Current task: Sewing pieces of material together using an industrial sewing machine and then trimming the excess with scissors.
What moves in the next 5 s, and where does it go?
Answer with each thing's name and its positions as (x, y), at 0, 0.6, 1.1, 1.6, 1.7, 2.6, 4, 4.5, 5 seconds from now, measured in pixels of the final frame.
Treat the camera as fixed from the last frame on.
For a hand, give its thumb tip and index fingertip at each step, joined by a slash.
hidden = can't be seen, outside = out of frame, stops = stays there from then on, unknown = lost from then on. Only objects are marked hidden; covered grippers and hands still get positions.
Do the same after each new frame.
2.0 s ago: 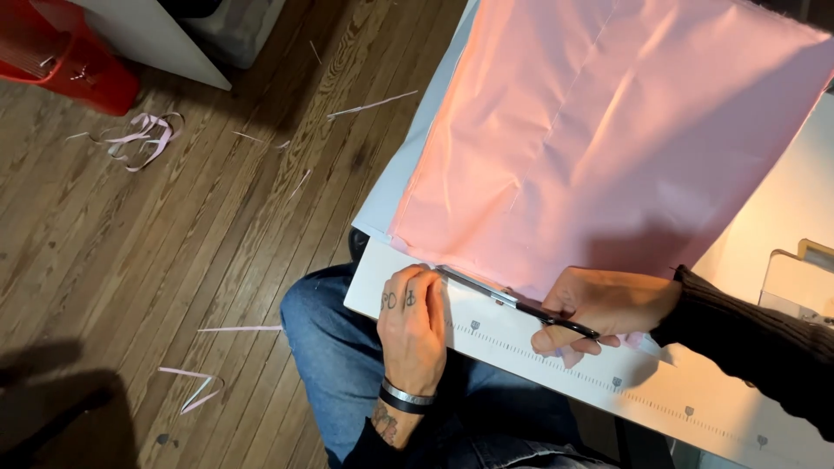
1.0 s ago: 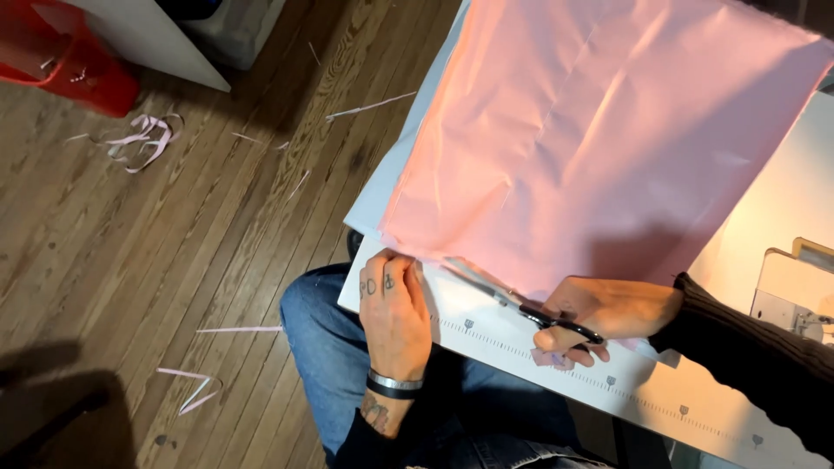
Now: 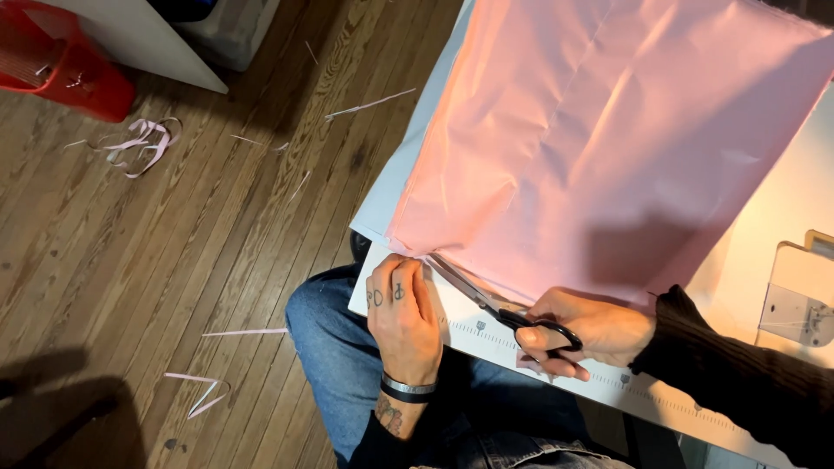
black-handled scissors: (485, 302) (474, 302) (712, 243) (767, 260) (751, 261) (722, 225) (777, 441) outside (707, 355)
pink and white fabric bag: (584, 143) (585, 147) (589, 147) (589, 147) (589, 147) (572, 116) (553, 112) (549, 108) (572, 115)
small pink fabric scrap: (529, 362) (524, 365) (648, 321) (661, 314) (656, 320) (641, 265) hidden hidden hidden
left hand: (420, 278)/(416, 261) (412, 279)/(408, 269) (384, 282)/(384, 262) (399, 268)/(388, 251) (397, 262)/(380, 245) (383, 183)/(384, 211) (550, 301)/(560, 279) (555, 273)/(571, 276) (616, 324)/(621, 301)
right hand: (527, 331)/(536, 370) (506, 341)/(525, 366) (752, 366)/(715, 357) (742, 339)/(713, 338) (721, 349)/(697, 343) (683, 279)/(673, 289) outside outside (705, 420)/(753, 349)

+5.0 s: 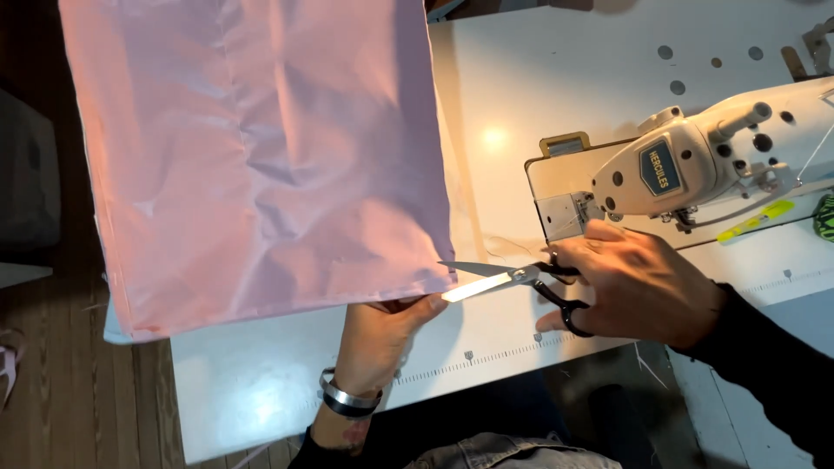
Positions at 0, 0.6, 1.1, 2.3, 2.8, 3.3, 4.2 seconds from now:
black-handled scissors: (521, 275) (521, 282) (524, 277) (542, 260) (541, 272) (529, 279) (517, 274)
pink and white fabric bag: (267, 156) (260, 163) (262, 162) (277, 148) (275, 147) (293, 147) (284, 164)
left hand: (435, 294)/(431, 272) (456, 301)/(459, 282) (462, 297)/(459, 280) (442, 299)/(449, 288) (436, 289)/(450, 274) (446, 303)/(451, 300) (451, 298)/(454, 298)
right hand: (544, 328)/(547, 251) (552, 333)/(556, 252) (567, 311)/(568, 248) (578, 283)/(593, 234) (558, 322)/(568, 251) (558, 319)/(573, 260) (556, 298)/(560, 249)

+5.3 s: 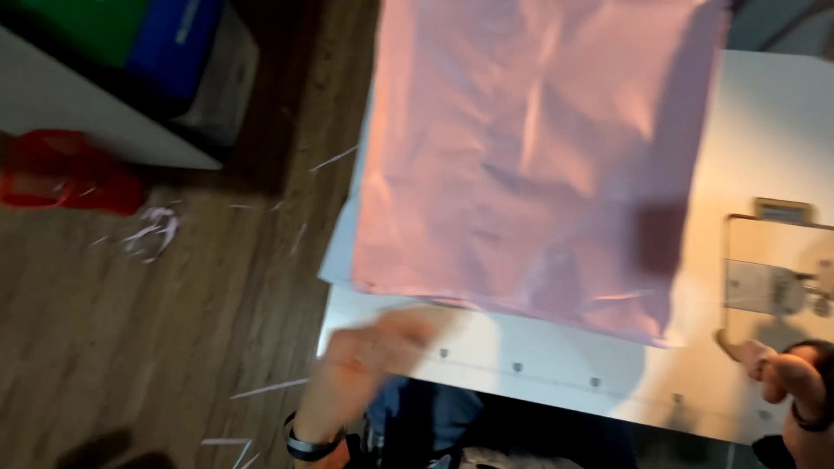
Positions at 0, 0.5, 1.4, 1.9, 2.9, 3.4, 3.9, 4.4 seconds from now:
black-handled scissors: hidden hidden (827, 376) (732, 348) (726, 105) (743, 100) (765, 30) (748, 337)
pink and white fabric bag: (528, 156) (537, 162) (473, 115) (510, 142) (476, 108) (495, 98) (486, 74) (440, 116)
small pink fabric scrap: (752, 353) (717, 348) (723, 324) (727, 243) hidden hidden hidden hidden
left hand: (393, 342)/(406, 332) (328, 297)/(342, 296) (474, 278)/(471, 235) (419, 314)/(424, 297) (371, 238)/(351, 203) (391, 178)/(335, 105) (377, 134)/(297, 69) (263, 284)/(231, 273)
right hand: (778, 355)/(781, 391) (747, 379)/(746, 388) (710, 397)/(738, 355) (616, 327)/(687, 285) (679, 149)/(729, 112) (711, 165)/(785, 106) (732, 111)/(800, 46) (678, 375)/(699, 325)

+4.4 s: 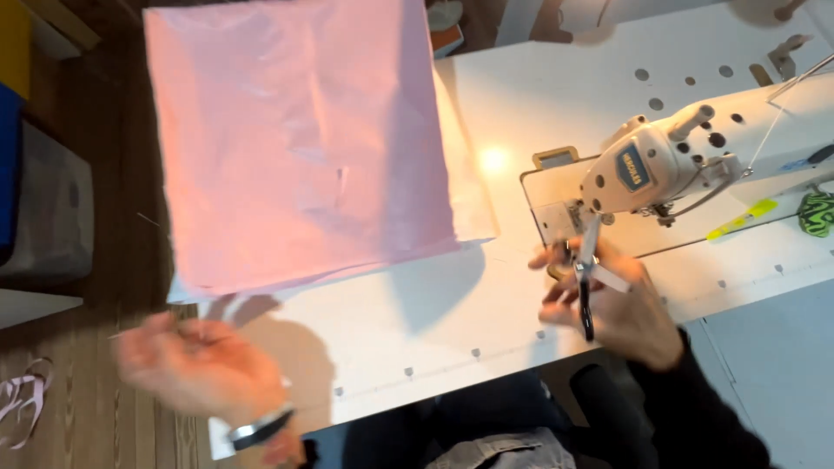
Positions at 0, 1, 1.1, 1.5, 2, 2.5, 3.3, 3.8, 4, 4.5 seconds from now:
black-handled scissors: (585, 266) (737, 355) (714, 344) (557, 308) (529, 253) (567, 263) (568, 259) (541, 270) (544, 275) (388, 244)
pink and white fabric bag: (313, 146) (294, 159) (304, 155) outside (276, 276) (289, 250) (269, 224) (343, 219) (348, 221) (323, 226)
left hand: (167, 327)/(134, 325) (328, 265)/(332, 228) (263, 249)/(269, 229) outside (43, 417)/(46, 391) (168, 465)/outside (273, 348)/(238, 335) (382, 325)/(350, 304) (336, 351)/(320, 335) (273, 353)/(269, 344)
right hand: (545, 311)/(553, 267) (722, 393)/(755, 341) (706, 385)/(735, 334) (572, 346)/(599, 309) (519, 306)/(554, 278) (550, 313)/(577, 294) (542, 296)/(575, 266) (512, 308)/(534, 283) (510, 315)/(527, 294) (379, 299)/(390, 272)

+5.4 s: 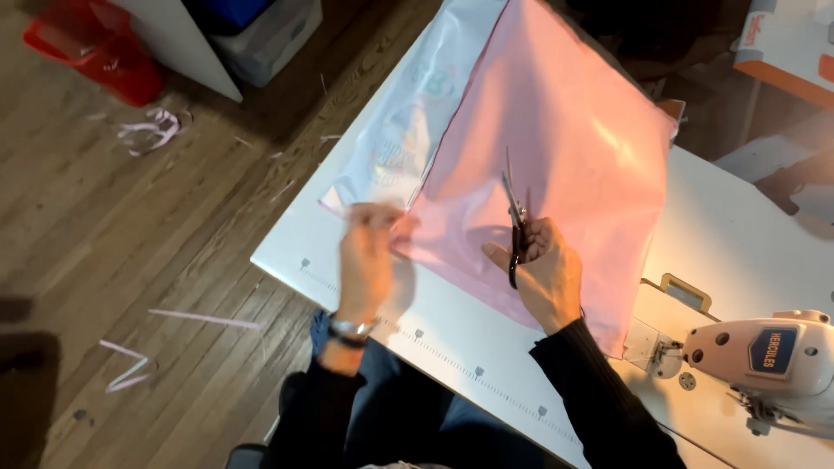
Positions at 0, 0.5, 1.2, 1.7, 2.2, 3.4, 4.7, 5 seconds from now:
black-handled scissors: (516, 214) (531, 204) (454, 325) (423, 301) (606, 398) (604, 388) hidden hidden
pink and white fabric bag: (521, 169) (495, 176) (507, 184) (507, 184) (507, 184) (477, 158) (88, 351) (39, 425)
left hand: (387, 210)/(387, 215) (283, 262)/(290, 272) (297, 324)/(304, 328) (313, 333)/(324, 336) (390, 326)/(355, 278) (423, 203)/(435, 190) outside unknown
right hand: (487, 244)/(519, 241) (495, 242)/(526, 242) (476, 362)/(517, 362) (437, 320)/(474, 345) (602, 461)/(616, 429) (623, 444)/(653, 432) (404, 185)/(406, 182) (283, 181)/(309, 205)

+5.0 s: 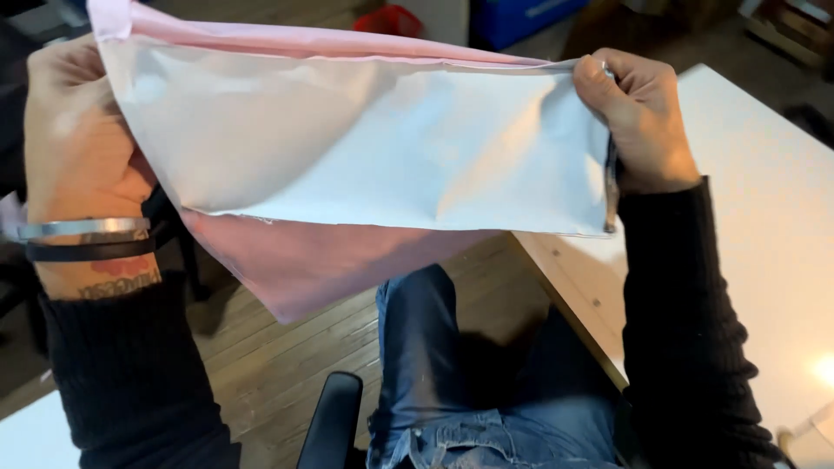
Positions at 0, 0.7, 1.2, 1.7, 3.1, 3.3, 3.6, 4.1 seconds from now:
pink and white fabric bag: (358, 156) (334, 320) (355, 323) (351, 327) (411, 248) (397, 273) (329, 320) (268, 294)
left hand: (156, 56)/(172, 37) (159, 322)/(169, 311) (245, 349)/(253, 348) (328, 302)/(330, 278) (143, 268)/(125, 270) (117, 275)/(96, 278) (137, 301)/(96, 288) outside/(46, 262)
right hand: (583, 67)/(575, 102) (362, 198)/(362, 207) (368, 201)/(365, 179) (355, 279)/(350, 266) unknown

